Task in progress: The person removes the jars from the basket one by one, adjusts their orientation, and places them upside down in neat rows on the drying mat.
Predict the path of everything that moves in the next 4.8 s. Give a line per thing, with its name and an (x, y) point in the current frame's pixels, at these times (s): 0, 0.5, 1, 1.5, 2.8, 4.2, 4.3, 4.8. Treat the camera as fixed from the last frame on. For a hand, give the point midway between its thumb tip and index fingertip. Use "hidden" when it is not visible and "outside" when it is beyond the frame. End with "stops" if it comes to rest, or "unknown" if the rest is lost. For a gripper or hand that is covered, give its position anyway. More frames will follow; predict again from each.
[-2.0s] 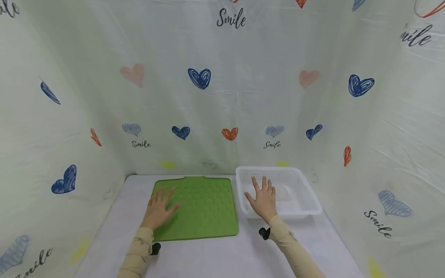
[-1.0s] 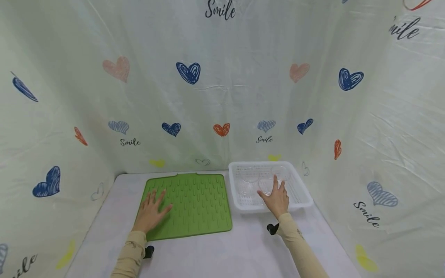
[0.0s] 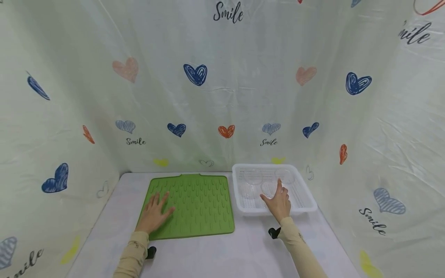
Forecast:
clear plastic jar: (270, 192) (270, 191) (265, 186) (255, 184) (217, 189) (214, 194) (214, 193) (212, 187)
left hand: (167, 201) (167, 200) (168, 199) (169, 198) (207, 186) (212, 193) (211, 193) (202, 188)
right hand: (269, 188) (270, 186) (265, 179) (252, 175) (213, 190) (206, 201) (205, 200) (212, 187)

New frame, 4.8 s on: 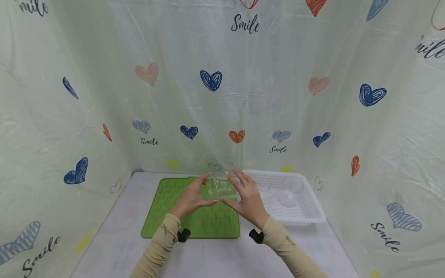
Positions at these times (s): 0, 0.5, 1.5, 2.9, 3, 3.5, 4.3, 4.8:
clear plastic jar: (221, 189) (225, 188) (223, 190) (205, 186) (201, 185) (190, 177) (172, 179) (170, 183)
left hand: (211, 189) (210, 189) (206, 192) (163, 237) stops
right hand: (221, 189) (250, 174) (237, 181) (218, 179) (215, 177) (197, 168) (175, 170) (170, 175)

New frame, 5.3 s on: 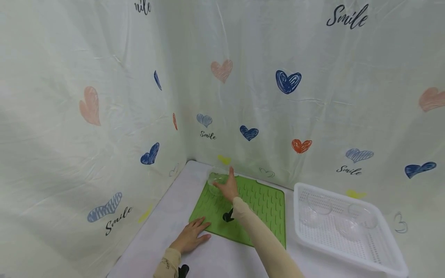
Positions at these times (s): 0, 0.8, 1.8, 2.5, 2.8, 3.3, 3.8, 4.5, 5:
right hand: (220, 174) (223, 175) (251, 172) (309, 182) (351, 193) (377, 200) (350, 192) (319, 194) (318, 199)

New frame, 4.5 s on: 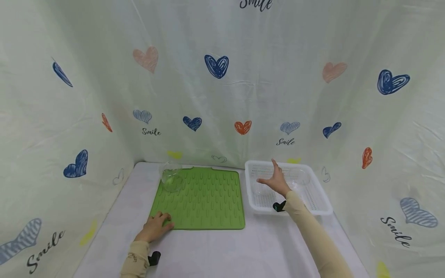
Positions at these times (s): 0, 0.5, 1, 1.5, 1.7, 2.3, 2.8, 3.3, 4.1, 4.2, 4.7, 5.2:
clear plastic jar: (264, 181) (264, 181) (265, 181) (271, 178) (273, 176) (279, 169) (275, 162) (263, 164) (241, 177) (240, 178) (239, 182) (238, 183)
left hand: (169, 225) (169, 225) (169, 225) (169, 226) (169, 226) (170, 226) (171, 218) (184, 184) (218, 160) (224, 162) (238, 176) (238, 179)
right hand: (264, 170) (265, 174) (267, 174) (272, 170) (276, 167) (280, 160) (276, 155) (260, 159) (240, 174) (239, 176) (235, 182) (234, 184)

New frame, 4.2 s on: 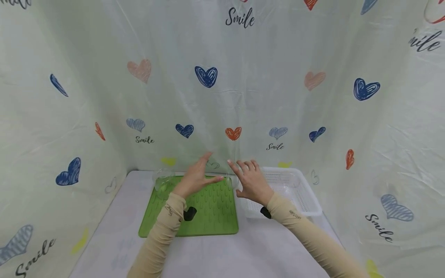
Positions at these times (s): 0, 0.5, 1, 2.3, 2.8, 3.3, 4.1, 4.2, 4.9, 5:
clear plastic jar: (230, 180) (229, 183) (228, 185) (229, 174) (228, 171) (229, 175) (224, 175) (221, 174) (201, 171) (199, 171)
left hand: (215, 166) (229, 179) (229, 182) (217, 173) (215, 172) (216, 175) (208, 176) (204, 177) (176, 188) (171, 198)
right hand: (230, 178) (226, 185) (225, 186) (255, 149) (261, 156) (243, 167) (234, 165) (232, 163) (208, 157) (206, 157)

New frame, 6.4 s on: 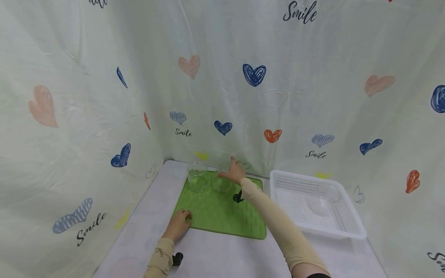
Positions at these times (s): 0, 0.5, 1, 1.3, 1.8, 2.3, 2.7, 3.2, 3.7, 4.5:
right hand: (221, 166) (218, 170) (219, 171) (226, 170) (252, 175) (312, 188) (336, 189) (331, 189) stops

